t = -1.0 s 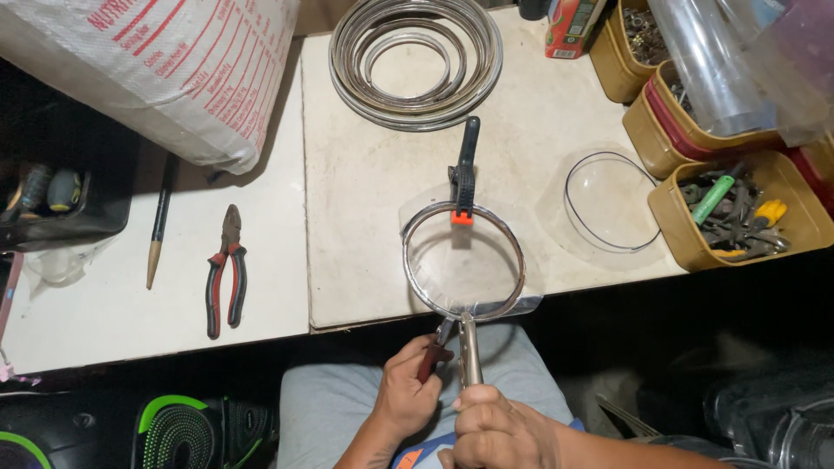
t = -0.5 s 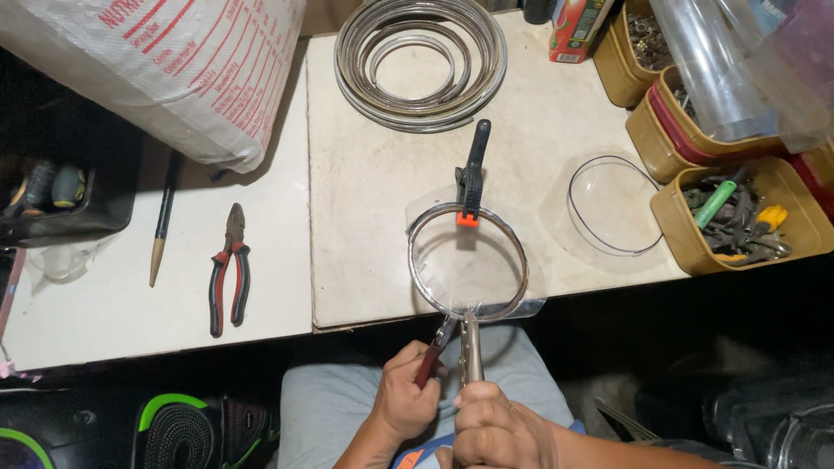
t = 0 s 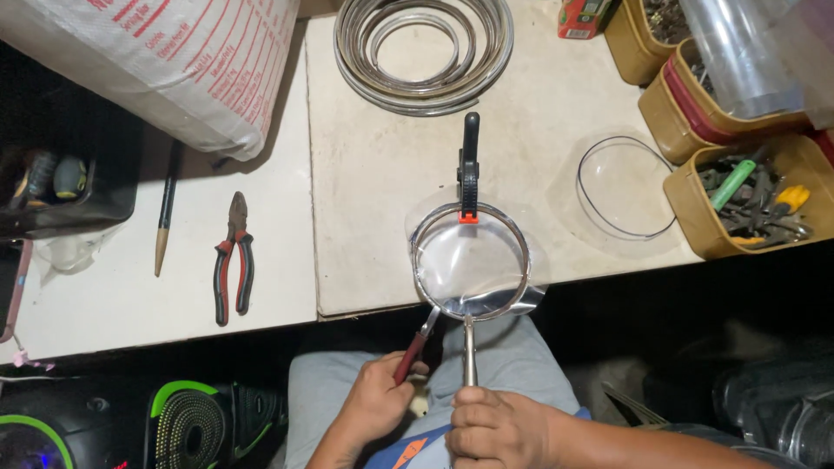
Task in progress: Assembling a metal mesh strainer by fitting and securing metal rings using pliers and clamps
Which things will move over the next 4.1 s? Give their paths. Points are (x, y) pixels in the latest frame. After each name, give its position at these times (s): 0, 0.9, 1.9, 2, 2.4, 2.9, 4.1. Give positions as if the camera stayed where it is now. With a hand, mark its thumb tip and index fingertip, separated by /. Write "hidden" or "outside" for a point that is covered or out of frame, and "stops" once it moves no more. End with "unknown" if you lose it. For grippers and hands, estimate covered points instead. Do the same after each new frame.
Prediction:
maroon-handled pliers: (416, 348) (421, 348) (434, 348) (434, 350) (417, 341) (417, 340) (398, 322)
left hand: (404, 386)/(425, 371) (409, 387)/(428, 370) (418, 391)/(433, 384) (424, 384)/(422, 394) (405, 388)/(423, 374) (405, 379)/(407, 385) (388, 366)/(402, 364)

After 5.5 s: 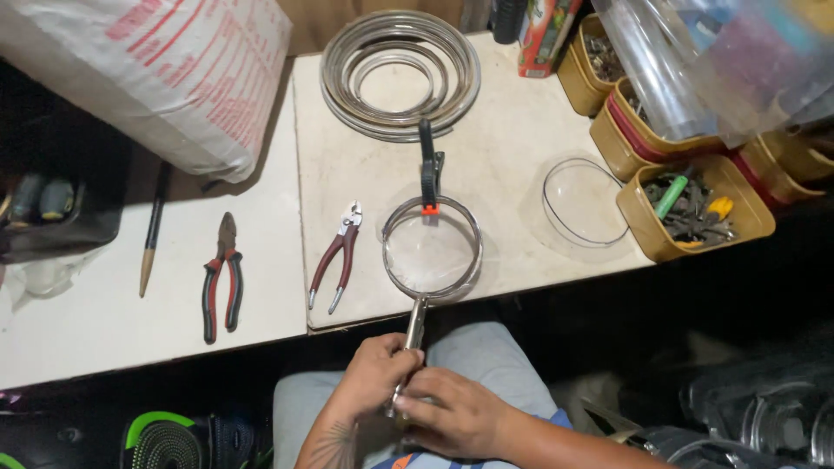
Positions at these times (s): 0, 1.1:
metal ring with clear sheet and black spring clamp: (431, 246) (451, 231)
silver locking pliers: (410, 343) (392, 336)
left hand: (419, 356)/(417, 364) (398, 354)/(405, 320)
right hand: (409, 429)/(403, 402) (485, 241)/(484, 250)

